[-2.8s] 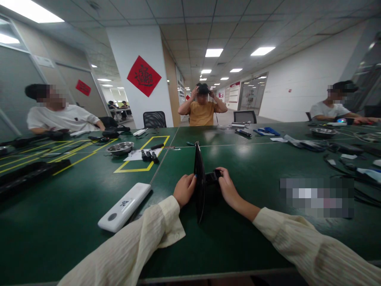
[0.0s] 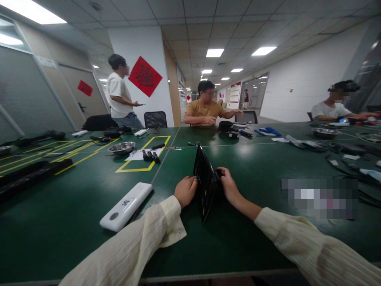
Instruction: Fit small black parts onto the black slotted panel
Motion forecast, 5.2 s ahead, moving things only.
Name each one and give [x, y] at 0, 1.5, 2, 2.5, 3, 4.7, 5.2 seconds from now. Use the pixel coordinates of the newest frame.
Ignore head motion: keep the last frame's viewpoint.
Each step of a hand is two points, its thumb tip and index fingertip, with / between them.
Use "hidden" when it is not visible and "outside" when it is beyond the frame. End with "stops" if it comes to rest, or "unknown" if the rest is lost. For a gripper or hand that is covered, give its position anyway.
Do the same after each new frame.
glossy black slotted panel: [205, 181] [205, 181] [204, 181] [205, 181] [205, 181] [190, 181] [192, 184]
small black hinge bracket with metal end: [218, 178] [218, 178] [218, 178] [219, 178] [219, 177] [208, 167] [206, 168]
right hand: [221, 177]/[218, 170] [221, 177]/[217, 170] [221, 177]/[218, 169] [221, 177]/[218, 170] [221, 177]/[218, 170] [204, 171]/[208, 157] [202, 173]/[203, 160]

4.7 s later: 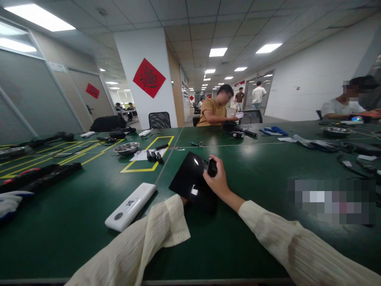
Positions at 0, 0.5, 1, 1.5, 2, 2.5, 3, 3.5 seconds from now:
glossy black slotted panel: [194, 182] [196, 185] [197, 187] [202, 190] [200, 185] [197, 180] [206, 175] [236, 163]
small black hinge bracket with metal end: [212, 168] [210, 168] [209, 168] [205, 171] [205, 170] [198, 167] [207, 162] [236, 152]
right hand: [208, 171]/[211, 157] [206, 174]/[207, 160] [205, 175]/[205, 160] [202, 179]/[199, 164] [187, 204]/[190, 185] [179, 209]/[175, 191] [181, 196]/[186, 180] [216, 170]/[219, 162]

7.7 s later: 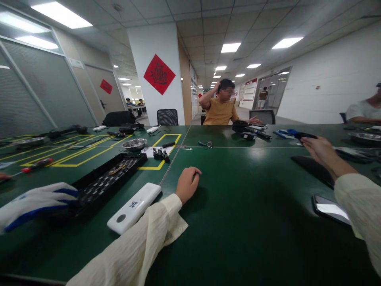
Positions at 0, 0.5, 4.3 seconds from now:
glossy black slotted panel: [316, 170] [316, 170] [329, 160]
small black hinge bracket with metal end: [273, 165] [208, 173] [189, 186]
left hand: [197, 176]/[202, 175] [190, 172]/[197, 168] [174, 169]/[169, 165]

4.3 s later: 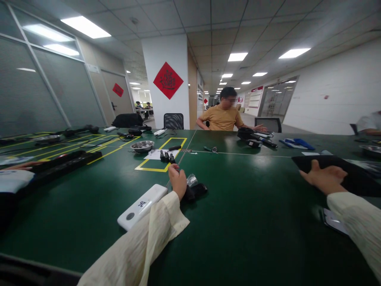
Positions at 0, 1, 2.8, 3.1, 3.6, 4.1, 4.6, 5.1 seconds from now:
glossy black slotted panel: [336, 172] [232, 203] [236, 203] stops
small black hinge bracket with metal end: [195, 189] [195, 189] [195, 189] [195, 189] [195, 189] [199, 187] [194, 176] [208, 184]
left hand: [180, 171]/[177, 167] [181, 172]/[183, 166] [180, 180]/[182, 170] [181, 179]/[183, 170] [194, 176]/[196, 172] [203, 191]/[198, 186] [197, 179]/[192, 177] [207, 171]/[211, 180]
right hand: [294, 168]/[313, 165] [206, 192]/[223, 181] [327, 175]/[332, 181] [332, 174]/[328, 179] [259, 186]/[255, 178] [250, 181]/[242, 181] [256, 180]/[247, 176] [238, 203]/[228, 188]

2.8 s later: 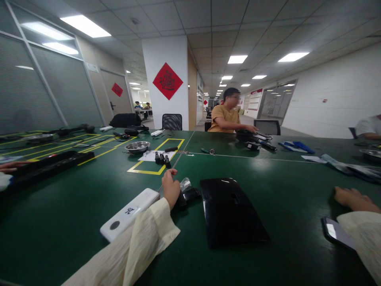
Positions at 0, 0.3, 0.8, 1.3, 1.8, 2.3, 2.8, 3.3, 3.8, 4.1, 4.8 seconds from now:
glossy black slotted panel: [231, 210] [231, 210] [231, 210] [231, 210] [231, 210] [231, 210] [231, 210] [231, 210] [231, 218] stops
small black hinge bracket with metal end: [188, 194] [188, 194] [188, 194] [192, 193] [188, 181] [201, 191] [217, 211] [239, 196] [240, 186] [238, 184] [232, 186]
left hand: [174, 184]/[176, 173] [175, 183]/[176, 173] [188, 180]/[191, 176] [197, 197]/[192, 191] [191, 184]/[186, 181] [201, 176]/[205, 186] [214, 189]/[221, 204] [199, 184]/[208, 190] [200, 184]/[207, 190] [203, 186]/[208, 190] [203, 186]/[209, 193]
right hand: [328, 180]/[333, 187] [334, 180]/[329, 185] [257, 192]/[253, 183] [247, 187]/[239, 186] [254, 186]/[244, 181] [234, 212]/[223, 196] [224, 232]/[213, 220] [236, 200]/[246, 183] [247, 186]/[247, 175] [246, 183]/[245, 171] [236, 184]/[235, 174]

